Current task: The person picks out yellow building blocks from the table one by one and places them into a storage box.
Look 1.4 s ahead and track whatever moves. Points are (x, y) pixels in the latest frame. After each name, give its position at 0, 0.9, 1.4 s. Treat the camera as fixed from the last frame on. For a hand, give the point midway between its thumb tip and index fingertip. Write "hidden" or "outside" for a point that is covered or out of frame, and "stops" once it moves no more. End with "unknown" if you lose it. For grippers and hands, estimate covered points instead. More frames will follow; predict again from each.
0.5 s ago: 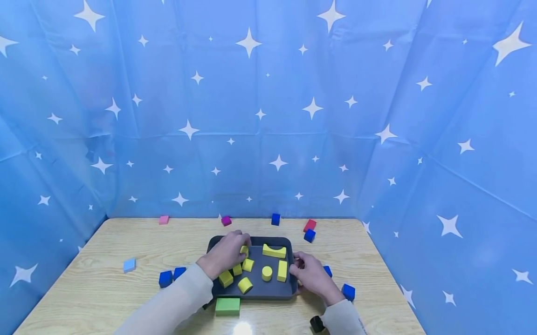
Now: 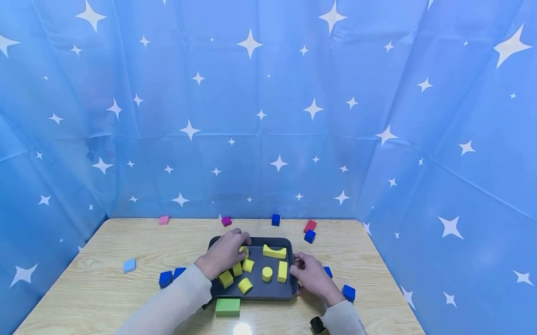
left hand: (254, 250) (241, 246) (223, 248)

